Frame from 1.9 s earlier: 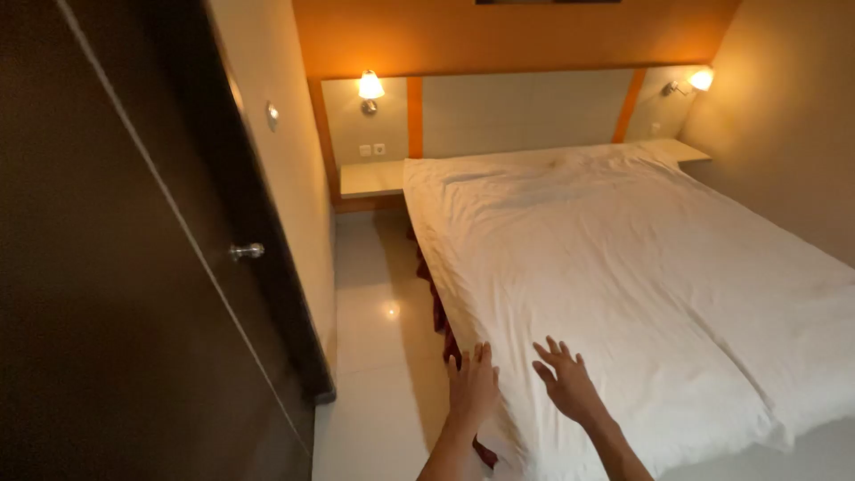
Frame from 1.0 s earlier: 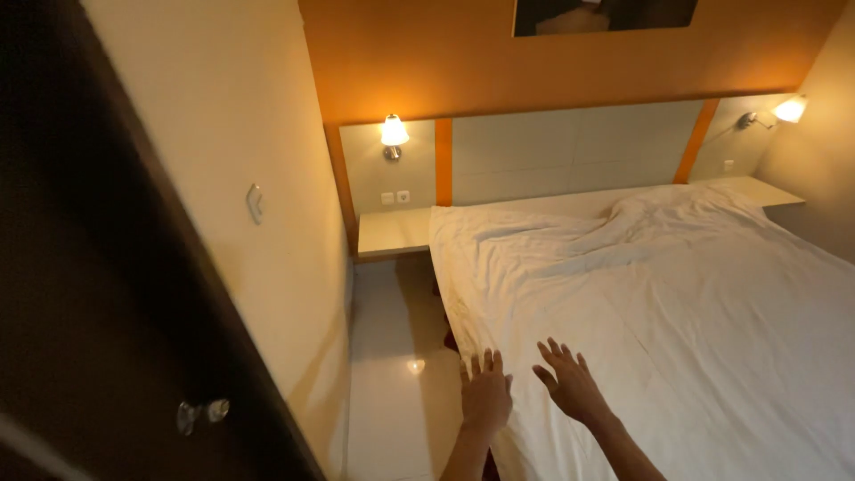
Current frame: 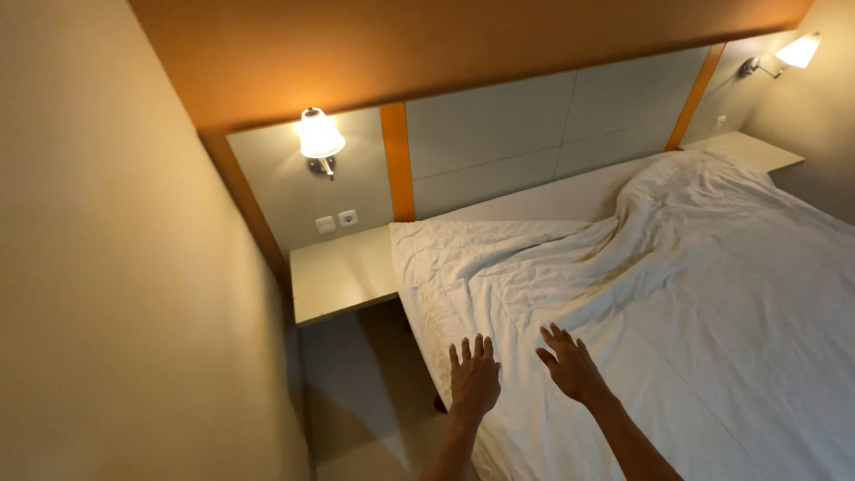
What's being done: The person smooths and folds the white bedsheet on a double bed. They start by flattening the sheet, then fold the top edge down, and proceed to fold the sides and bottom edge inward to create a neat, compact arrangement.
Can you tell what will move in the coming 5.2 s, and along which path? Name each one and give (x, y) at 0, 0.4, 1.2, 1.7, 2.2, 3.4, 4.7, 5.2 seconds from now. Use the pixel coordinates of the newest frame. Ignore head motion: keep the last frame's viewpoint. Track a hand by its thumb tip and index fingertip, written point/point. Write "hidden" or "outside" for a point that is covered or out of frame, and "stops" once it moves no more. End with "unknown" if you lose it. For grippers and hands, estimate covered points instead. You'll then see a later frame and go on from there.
white quilted bedsheet: (668, 327) (668, 327) (546, 268) (517, 282) (505, 270) (493, 266) (470, 268) (467, 268)
left hand: (497, 365)/(485, 337) (493, 316)/(487, 296) (516, 285)/(512, 267) (507, 280)/(511, 268) (500, 255)/(502, 254) (481, 236)/(476, 224) (431, 230)/(426, 219) (436, 229)/(431, 217)
right hand: (541, 351)/(544, 328) (526, 305)/(531, 290) (522, 283)/(525, 263) (522, 277)/(518, 268) (511, 244)/(512, 242) (492, 232)/(488, 220) (438, 224)/(436, 214) (446, 226)/(443, 214)

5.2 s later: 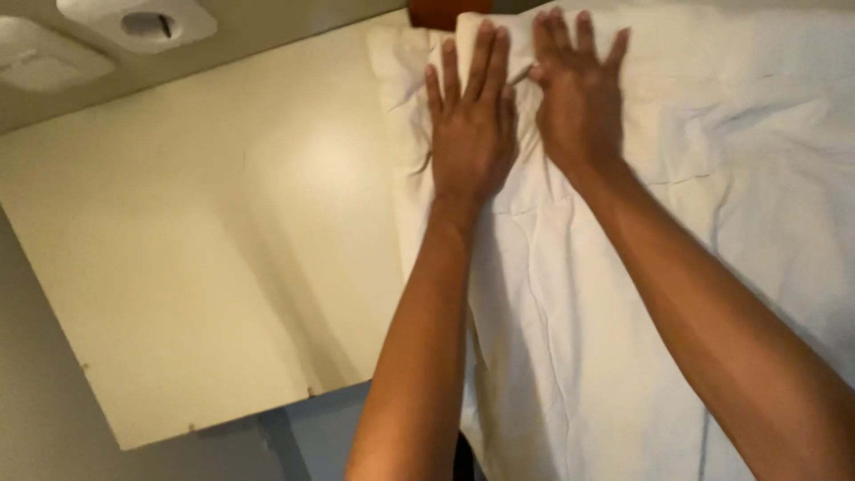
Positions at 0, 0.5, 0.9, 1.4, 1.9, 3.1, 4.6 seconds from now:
white quilted bedsheet: (601, 281) (621, 240) (610, 239) (580, 219) (598, 222) (655, 282) (641, 244)
left hand: (509, 90)/(500, 31) (436, 151)/(418, 99) (408, 153)/(407, 111) (365, 149)/(345, 107) (383, 157)/(344, 117) (632, 102)/(668, 45) (647, 41)/outside
right hand: (540, 68)/(541, 16) (432, 160)/(442, 84) (440, 135)/(425, 111) (374, 144)/(359, 97) (407, 182)/(399, 118) (676, 117)/(731, 42) (720, 60)/(750, 11)

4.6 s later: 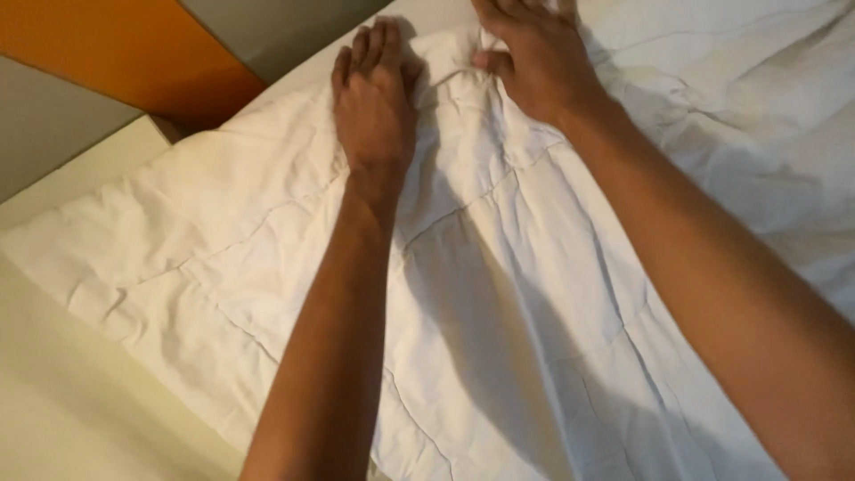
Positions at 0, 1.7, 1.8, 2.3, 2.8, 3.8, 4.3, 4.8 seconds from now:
white quilted bedsheet: (508, 267) (488, 304) (493, 303) (779, 350) (739, 143) stops
left hand: (413, 60)/(391, 19) (438, 94)/(413, 41) (439, 110)/(404, 52) (463, 341)/(423, 288) outside/(383, 452) unknown
right hand: (482, 53)/outside (451, 95)/(461, 32) (459, 115)/(473, 48) (463, 308)/(470, 230) outside/(490, 470) unknown

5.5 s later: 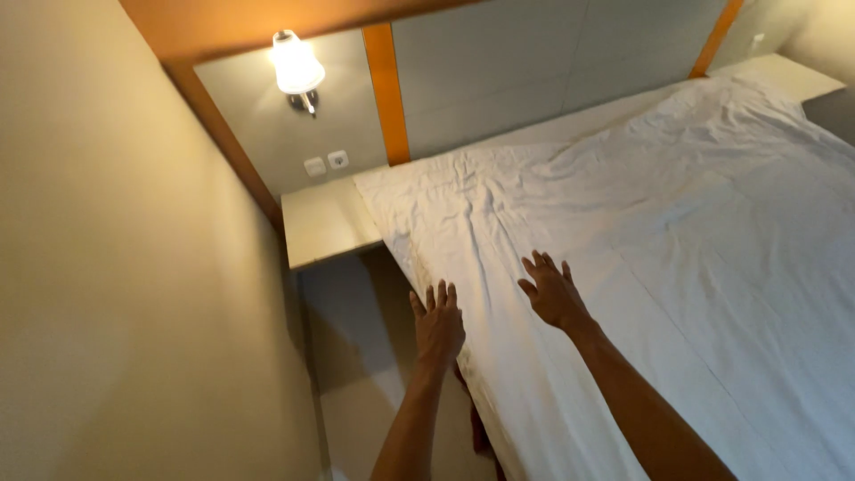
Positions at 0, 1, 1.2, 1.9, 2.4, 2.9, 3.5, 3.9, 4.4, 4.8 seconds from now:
white quilted bedsheet: (655, 267) (655, 267) (655, 267) (544, 220) (545, 217) (537, 219) (538, 223) (532, 217) (537, 223) (532, 225)
left hand: (457, 311)/(448, 284) (506, 226)/(511, 212) (525, 211)/(533, 200) (547, 203)/(551, 189) (548, 197)/(550, 184) (541, 183)/(536, 169) (533, 181)/(533, 170) (538, 169)/(535, 160) (531, 171)/(531, 161) unknown
right hand: (523, 285)/(527, 261) (542, 215)/(549, 206) (554, 206)/(559, 195) (558, 201)/(554, 189) (558, 196)/(554, 184) (549, 184)/(546, 166) (543, 172)/(540, 161) (543, 167)/(542, 158) unknown

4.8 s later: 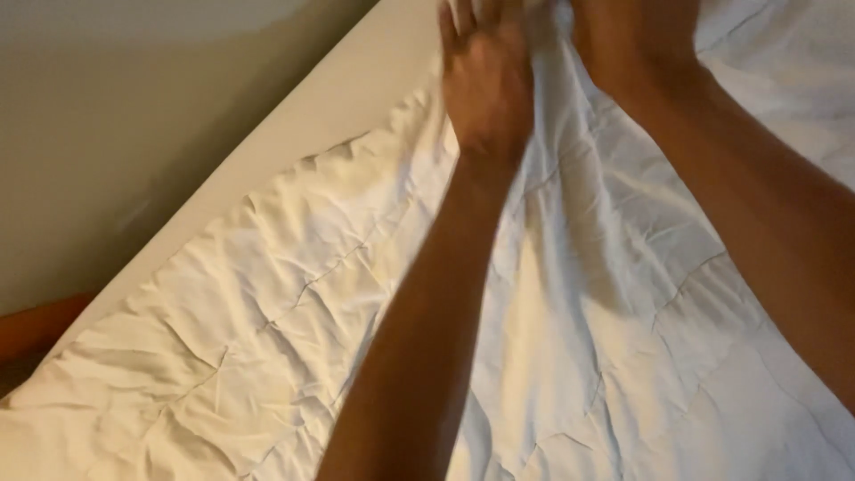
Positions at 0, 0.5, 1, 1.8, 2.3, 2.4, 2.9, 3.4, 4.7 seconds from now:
white quilted bedsheet: (561, 281) (546, 280) (501, 278) (485, 277) (444, 293) (456, 300) (475, 295) (470, 307) (617, 91)
right hand: (570, 47)/(576, 38) (548, 22)/outside (472, 84)/(444, 49) (402, 65)/outside (379, 68)/(369, 55) (378, 77)/(378, 60) (302, 159)/(304, 49) (317, 121)/(345, 113) unknown

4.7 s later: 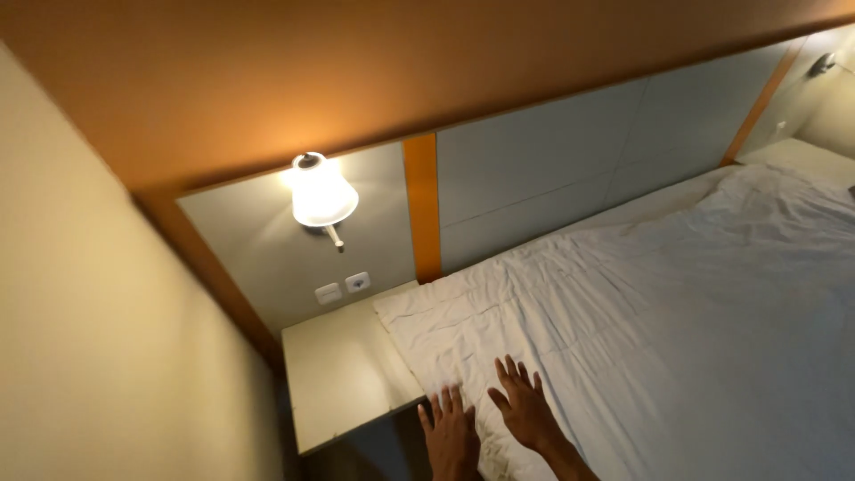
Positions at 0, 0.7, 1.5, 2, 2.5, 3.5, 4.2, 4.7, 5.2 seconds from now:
left hand: (470, 409)/(450, 387) outside outside unknown
right hand: (489, 392)/(498, 361) outside/(581, 466) outside outside unknown

